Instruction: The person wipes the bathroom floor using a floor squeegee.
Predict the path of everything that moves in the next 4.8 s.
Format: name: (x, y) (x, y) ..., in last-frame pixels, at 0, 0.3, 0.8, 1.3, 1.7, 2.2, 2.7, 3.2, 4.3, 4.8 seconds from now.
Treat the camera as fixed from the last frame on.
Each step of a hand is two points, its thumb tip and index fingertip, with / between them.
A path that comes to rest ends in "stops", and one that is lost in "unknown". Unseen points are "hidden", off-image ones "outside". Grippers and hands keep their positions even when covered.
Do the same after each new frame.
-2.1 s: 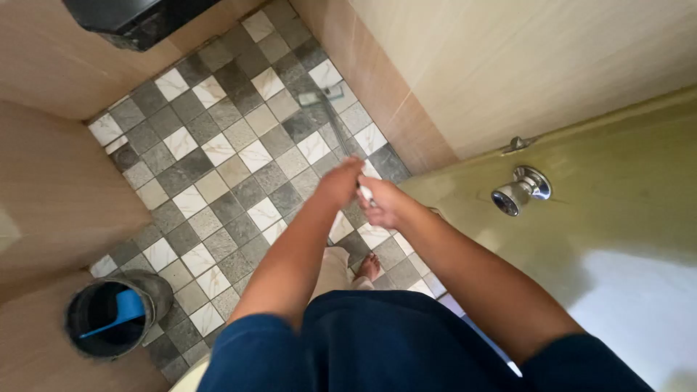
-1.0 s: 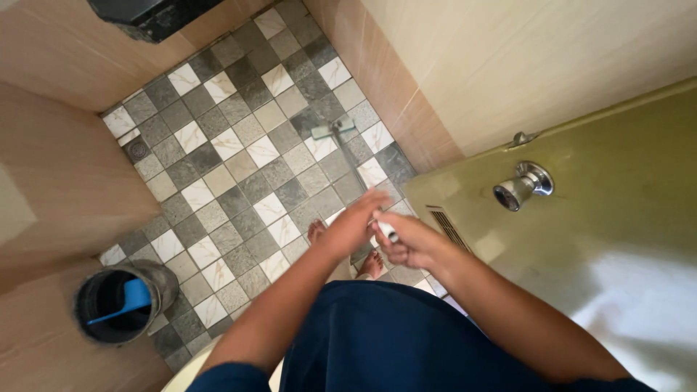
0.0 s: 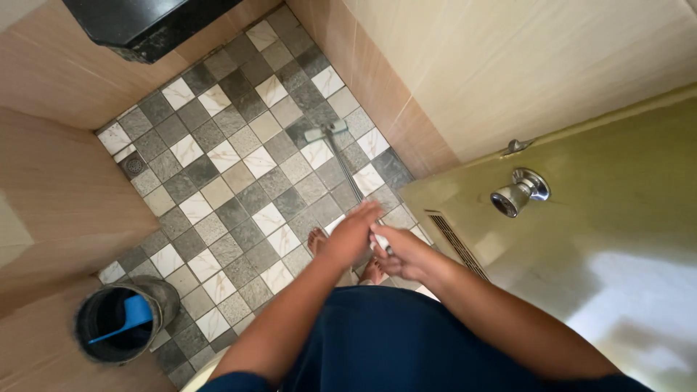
long-handled floor squeegee: (343, 163) (327, 137) (325, 145) (308, 123) (296, 128) (280, 118) (277, 121) (280, 126) (299, 141) (285, 108)
left hand: (372, 234)/(381, 211) (350, 200)/(359, 186) (350, 212)/(359, 200) (342, 189)/(348, 175) (336, 200)/(342, 184) (333, 182)/(335, 171) (330, 189)/(328, 181) (337, 185)/(340, 178) (349, 188)/(355, 175) (313, 132)/(322, 128)
right hand: (375, 226)/(375, 242) (353, 191)/(355, 207) (352, 209)/(353, 224) (342, 183)/(343, 198) (337, 194)/(339, 211) (334, 176)/(338, 193) (332, 178)/(339, 201) (334, 181)/(339, 200) (349, 182)/(360, 201) (306, 135)/(315, 150)

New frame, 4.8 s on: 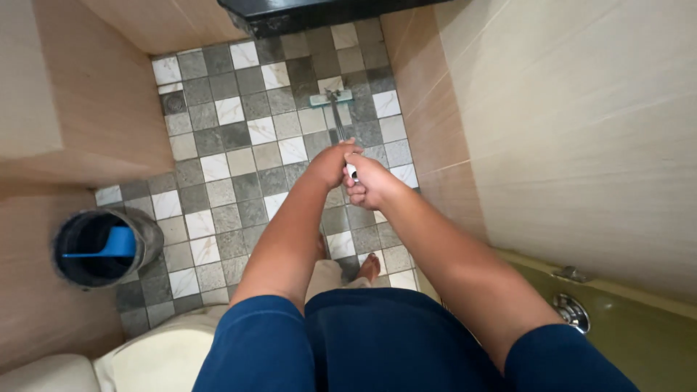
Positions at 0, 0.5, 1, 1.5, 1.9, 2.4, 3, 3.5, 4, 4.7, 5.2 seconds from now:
long-handled floor squeegee: (338, 122) (350, 171) (335, 133) (337, 178) (325, 150) (323, 217) (289, 196) (269, 230) (254, 247) (235, 224) (214, 229)
left hand: (352, 154)/(361, 152) (373, 242)/(385, 223) (362, 176)/(367, 173) (362, 245)/(374, 224) (346, 204)/(355, 191) (365, 274)/(370, 262) (322, 241)/(327, 224) (307, 275)/(310, 260) (301, 284)/(300, 265) (285, 260)/(281, 241) (277, 268)/(272, 253)
right hand: (347, 156)/(349, 174) (378, 236)/(381, 257) (363, 179)/(363, 195) (370, 241)/(368, 254) (348, 200)/(350, 214) (365, 278)/(368, 306) (320, 236)/(326, 252) (309, 274)/(315, 291) (304, 282)/(311, 297) (282, 260)/(295, 276) (276, 263)/(286, 280)

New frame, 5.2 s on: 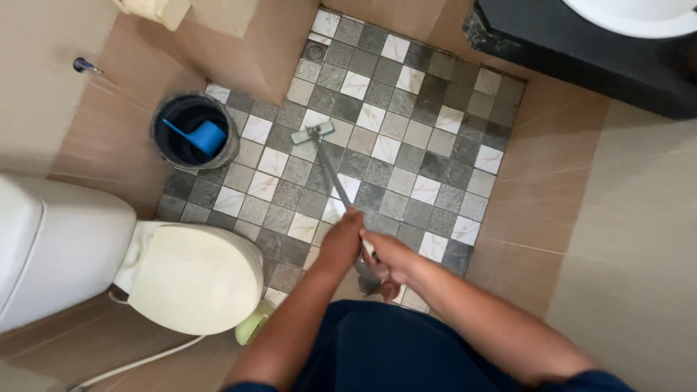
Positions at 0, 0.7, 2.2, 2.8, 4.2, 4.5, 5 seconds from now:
long-handled floor squeegee: (329, 168) (328, 138) (326, 107) (323, 107) (378, 178) (354, 144) (346, 146)
left hand: (357, 234)/(359, 219) (358, 210)/(359, 190) (347, 167)/(353, 152) (342, 161)/(344, 150) (409, 244)/(415, 215) (382, 199)/(387, 186) (374, 199)/(373, 176)
right hand: (364, 230)/(365, 250) (358, 209)/(355, 225) (349, 165)/(348, 181) (342, 162)/(341, 181) (417, 234)/(414, 250) (388, 193)/(389, 209) (379, 186)/(383, 206)

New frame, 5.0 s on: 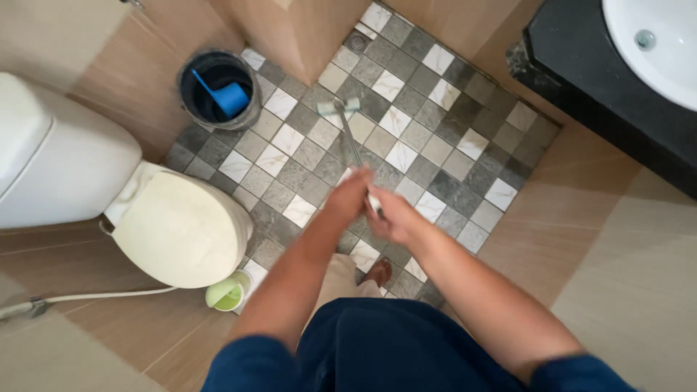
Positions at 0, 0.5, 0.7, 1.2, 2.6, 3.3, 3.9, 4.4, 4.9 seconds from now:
long-handled floor squeegee: (351, 138) (351, 146) (348, 116) (353, 151) (360, 152) (365, 159) (340, 93) (339, 124) (349, 73)
left hand: (366, 197)/(370, 175) (375, 216)/(383, 206) (363, 174)/(373, 161) (378, 232)/(385, 206) (378, 220)/(382, 204) (383, 222)/(392, 207) (352, 125)/(358, 125) (354, 205)/(362, 186) (364, 123)/(371, 120)
right hand: (373, 186)/(372, 206) (380, 215)/(375, 227) (369, 170)/(366, 185) (381, 228)/(384, 252) (373, 223)/(373, 241) (388, 226)/(389, 244) (351, 136)/(350, 154) (354, 200)/(348, 216) (362, 126)/(358, 140)

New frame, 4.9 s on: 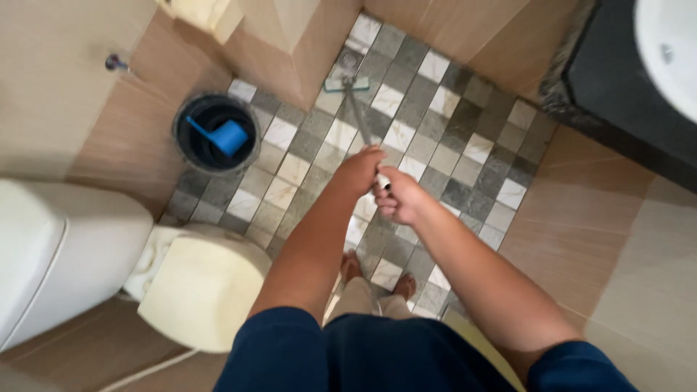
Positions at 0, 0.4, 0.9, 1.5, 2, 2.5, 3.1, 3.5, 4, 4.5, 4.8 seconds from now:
long-handled floor squeegee: (358, 114) (357, 168) (351, 130) (382, 181) (405, 110) (430, 161) (405, 111) (431, 167) (397, 111) (412, 169) (403, 149)
left hand: (378, 161)/(384, 156) (378, 247)/(390, 225) (367, 175)/(371, 168) (406, 263)/(420, 239) (413, 141)/(407, 141) (450, 232)/(458, 219) (419, 139)/(426, 136) (462, 250)/(467, 228) (409, 163)/(415, 144) (439, 238)/(443, 218) (422, 205)/(428, 190)
right hand: (380, 168)/(379, 184) (385, 246)/(381, 261) (368, 186)/(365, 201) (419, 263)/(412, 277) (406, 154)/(403, 170) (463, 236)/(468, 261) (421, 148)/(422, 164) (472, 247)/(478, 269) (415, 150)/(422, 171) (450, 235)/(463, 263) (434, 201)/(434, 215)

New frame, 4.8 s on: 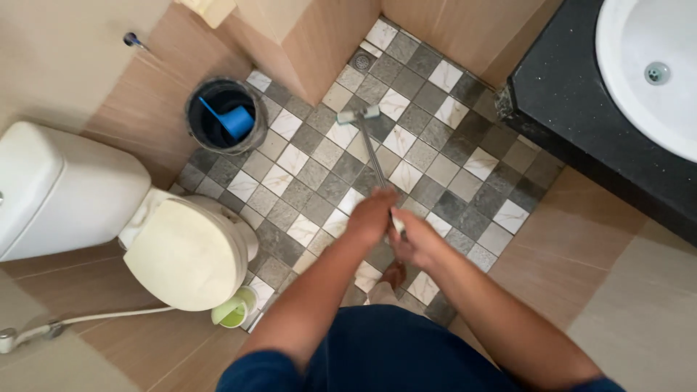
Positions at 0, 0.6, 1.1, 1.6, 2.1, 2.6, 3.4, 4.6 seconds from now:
long-handled floor squeegee: (371, 151) (365, 164) (356, 129) (369, 158) (373, 117) (380, 151) (380, 118) (380, 156)
left hand: (387, 210)/(396, 196) (384, 235)/(392, 223) (372, 170)/(376, 164) (385, 214)/(392, 208) (379, 145)/(384, 149) (394, 203)/(402, 202) (397, 157)/(400, 155) (400, 210)/(405, 209)
right hand: (396, 208)/(393, 221) (390, 236)/(386, 249) (374, 174)/(372, 190) (391, 226)/(388, 242) (381, 158)/(376, 175) (398, 216)/(391, 230) (395, 165)/(396, 189) (404, 221)/(400, 241)

